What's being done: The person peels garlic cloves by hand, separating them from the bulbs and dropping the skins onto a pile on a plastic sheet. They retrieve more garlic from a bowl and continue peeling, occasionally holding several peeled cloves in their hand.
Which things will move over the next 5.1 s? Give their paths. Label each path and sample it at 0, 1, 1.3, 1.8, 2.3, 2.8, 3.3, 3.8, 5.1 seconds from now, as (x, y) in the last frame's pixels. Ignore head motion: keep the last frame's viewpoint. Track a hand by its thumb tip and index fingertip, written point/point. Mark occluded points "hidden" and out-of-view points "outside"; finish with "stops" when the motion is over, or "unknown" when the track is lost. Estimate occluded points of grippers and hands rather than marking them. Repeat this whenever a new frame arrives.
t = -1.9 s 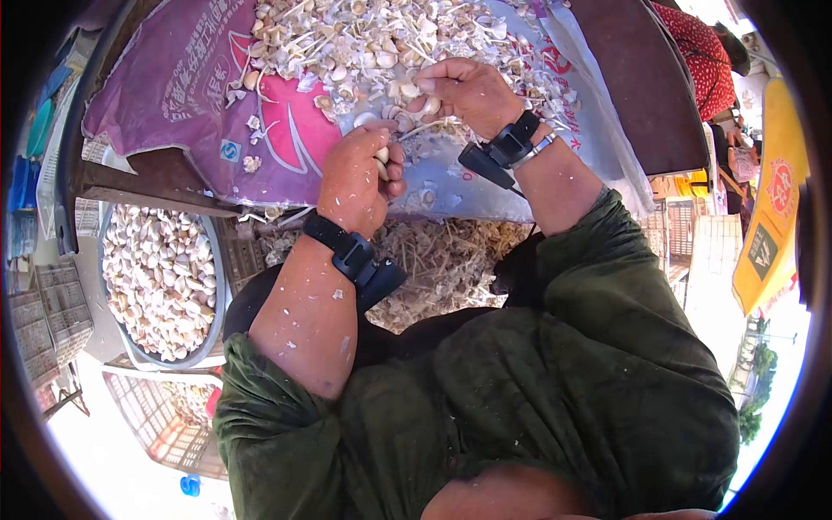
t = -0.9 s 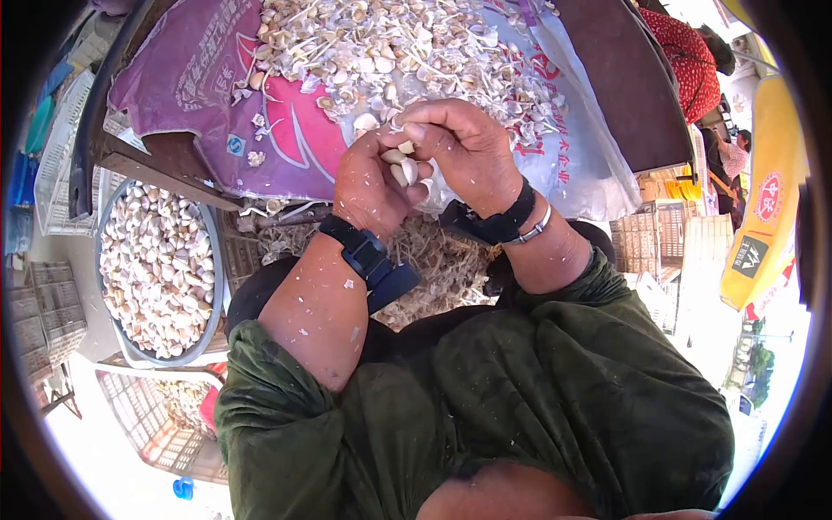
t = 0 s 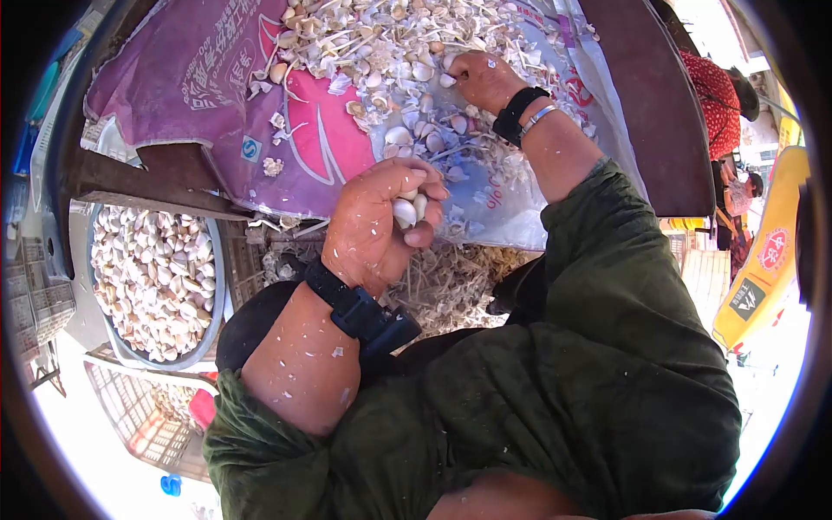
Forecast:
handful of garlic cloves: (408, 208) (400, 154) (405, 156) (426, 180) (455, 241) (471, 250) (478, 225) (475, 199) (479, 195)
left hand: (416, 176)/(427, 179) (390, 111)/(415, 113) (401, 117)/(421, 121) (434, 142)/(443, 142) (484, 212)/(481, 208) (490, 218)/(489, 217) (492, 191)/(506, 187) (489, 166)/(496, 174) (484, 160)/(498, 171)
right hand: (460, 80)/(450, 70) (434, 108)/(421, 101) (435, 67)/(432, 59) (471, 126)/(454, 119) (500, 232)/(514, 215) (509, 258)/(518, 254) (520, 144)/(519, 138) (529, 146)/(515, 140) (519, 118)/(522, 87)

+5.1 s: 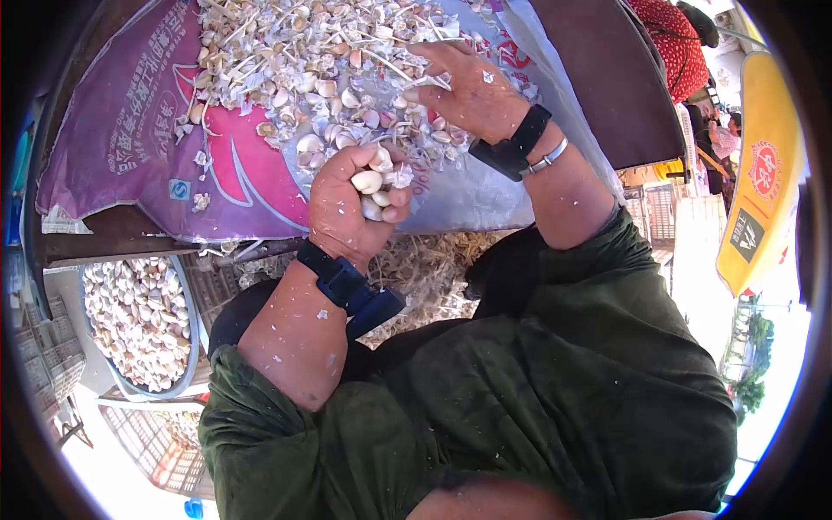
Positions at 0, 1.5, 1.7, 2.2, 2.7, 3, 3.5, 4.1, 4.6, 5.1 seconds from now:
handful of garlic cloves: (374, 186) (382, 211) (375, 213) (367, 201) (370, 209) (323, 243) (168, 440) hidden hidden hidden
pale garlic clove: hidden hidden hidden hidden hidden hidden hidden hidden (380, 271) (369, 250)
left hand: (372, 149)/(391, 156) (389, 169)/(401, 176) (383, 170)/(393, 180) (364, 157)/(383, 169) (360, 157)/(396, 156) (292, 189)/(349, 197) (145, 435)/(152, 423) (166, 387)/(207, 369) (379, 211)/(397, 243) (373, 194)/(387, 221)
right hand: (417, 95)/(413, 63) (399, 83)/(395, 75) (401, 80)/(401, 71) (418, 70)/(421, 73) (394, 223)/(378, 202) (431, 322)/(424, 316) (465, 159)/(459, 153) (429, 154)/(418, 145) (453, 105)/(449, 84) (489, 89)/(485, 82)

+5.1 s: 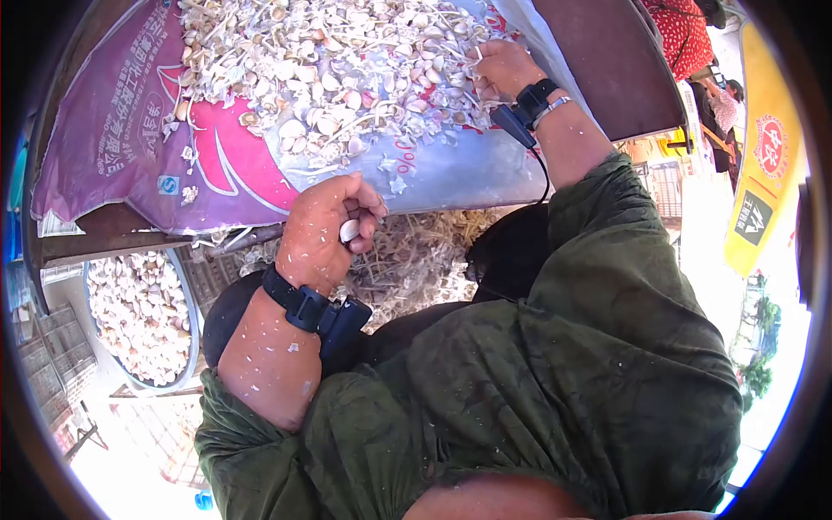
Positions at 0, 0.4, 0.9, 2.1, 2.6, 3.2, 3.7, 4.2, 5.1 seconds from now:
pale garlic clove: (348, 231) (347, 228) (357, 223) hidden hidden hidden (371, 308) (424, 368) (419, 369)
slender garlic clove: hidden hidden (407, 116) outside hidden hidden (377, 274) (445, 344) (433, 349)
papery garlic clove: hidden hidden hidden hidden hidden hidden hidden (494, 293) (450, 369)
left hand: (350, 175)/(366, 201) (351, 174)/(368, 196) (365, 175)/(381, 172) outside outside outside (312, 238)/(401, 226) (464, 301)/(471, 326) (409, 294)/(463, 316)
right hand: (476, 64)/(472, 56) (439, 71)/(432, 69) (417, 113)/(401, 106) (457, 81)/(455, 64) (456, 85)/(451, 78) (429, 80)/(433, 77) (464, 101)/(454, 82) (508, 302)/(485, 283) (478, 356)/(454, 341)

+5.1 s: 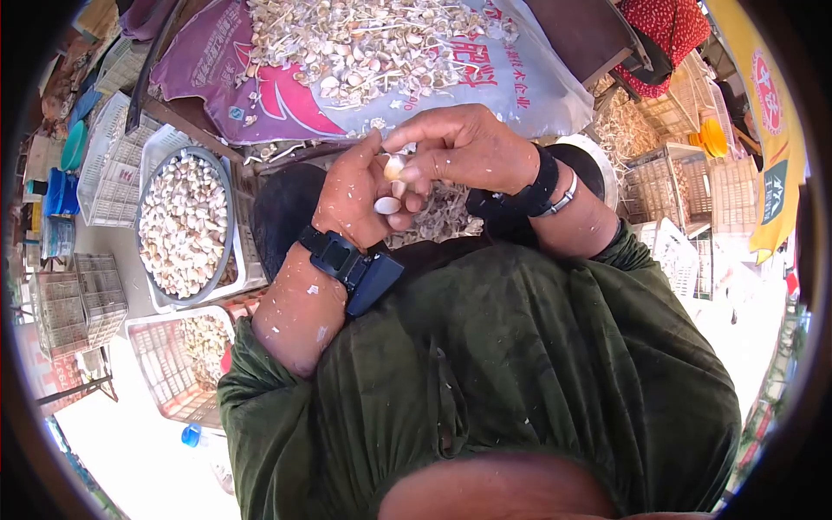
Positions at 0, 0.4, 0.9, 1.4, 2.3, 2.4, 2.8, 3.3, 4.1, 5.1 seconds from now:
pale garlic clove: (386, 205) (211, 189) hidden hidden hidden hidden hidden hidden hidden hidden
slender garlic clove: (398, 187) (206, 176) hidden hidden hidden hidden hidden hidden hidden hidden
papery garlic clove: (394, 166) (213, 163) hidden hidden hidden hidden hidden hidden hidden hidden
small garlic clove: hidden hidden hidden hidden hidden hidden (394, 98) (365, 119) (375, 130) (369, 127)
left hand: (378, 133)/(420, 157) (195, 163)/(210, 157) (149, 255)/(153, 250) (256, 78)/(285, 72) (361, 94)/(378, 101) (360, 91)/(377, 98) (378, 93)/(397, 102) (370, 107)/(384, 102) (370, 92)/(393, 105) (375, 93)/(388, 102)
right hand: (414, 153)/(396, 142) (455, 64)/(449, 64) (425, 74)/(430, 57) (471, 54)/(472, 54) (428, 64)/(423, 59) (432, 63)/(428, 56) (402, 97)/(405, 95) (439, 69)/(431, 67) (393, 79)/(394, 77) (414, 61)/(402, 57)

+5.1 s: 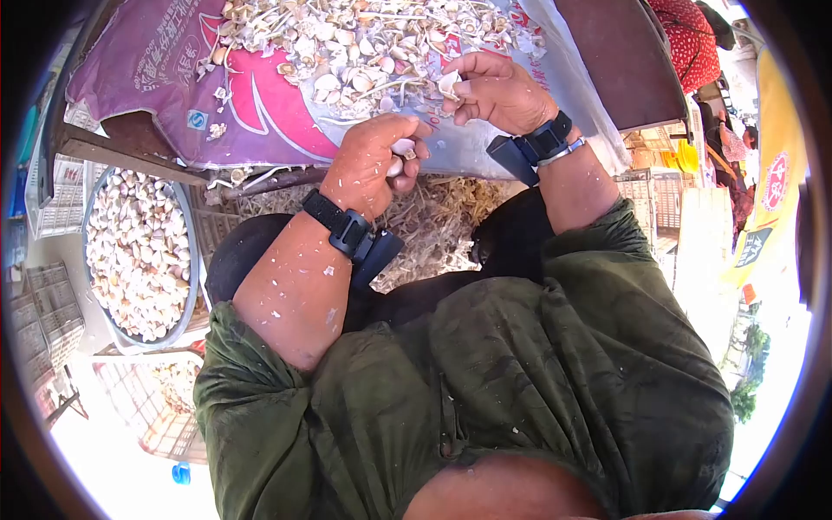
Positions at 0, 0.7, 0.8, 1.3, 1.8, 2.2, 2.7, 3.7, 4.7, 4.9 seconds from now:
small garlic clove: (394, 166) (381, 172) (381, 170) (392, 170) (375, 159) (397, 175) (387, 218) hidden hidden hidden
plump garlic clove: (450, 86) (441, 106) (439, 111) (427, 140) (382, 140) (407, 158) (403, 201) hidden hidden hidden
left hand: (409, 121)/(421, 134) (392, 121)/(410, 135) (393, 122)/(411, 136) (390, 101)/(435, 128) (388, 117)/(405, 121) (420, 134)/(427, 132) (430, 177)/(444, 177) (89, 275)/(94, 266) (369, 111)/(385, 112) (378, 125)/(391, 127)
right hand: (465, 85)/(446, 74) outside outside/(587, 498) (466, 144)/(447, 116) (445, 26)/(434, 24) (439, 91)/(438, 89) (435, 150)/(430, 154) (465, 65)/(456, 62) (488, 76)/(483, 75) (517, 77)/(512, 69)

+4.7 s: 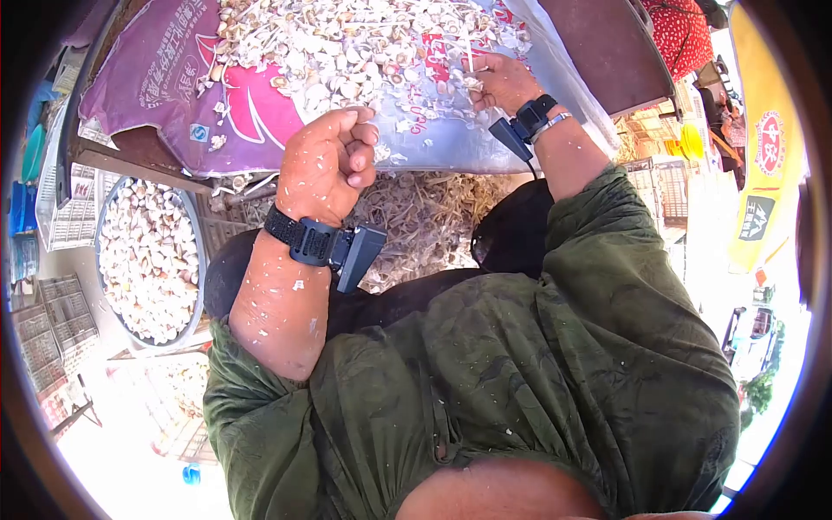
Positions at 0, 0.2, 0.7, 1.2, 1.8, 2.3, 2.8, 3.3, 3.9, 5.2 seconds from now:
few pinkish garlic cloves: hidden hidden hidden hidden (379, 150) (373, 138) (398, 168) (375, 158) (382, 148) (377, 153)
left hand: (348, 114)/(364, 114) (360, 126)/(374, 128) (367, 112)/(388, 117) (378, 105)/(406, 118) (373, 109)/(398, 123) (378, 116)/(390, 119) (421, 153)/(420, 151) (378, 115)/(391, 134) (389, 120)/(396, 117) (385, 120)/(397, 131)
right hand: (471, 73)/(466, 73) (499, 72)/(494, 64) (441, 81)/(435, 76) (413, 95)/(398, 83) (424, 85)/(410, 75) (398, 57)/(392, 54) (412, 125)/(401, 124) (440, 58)/(427, 50) (410, 37)/(410, 40) (430, 51)/(431, 51)

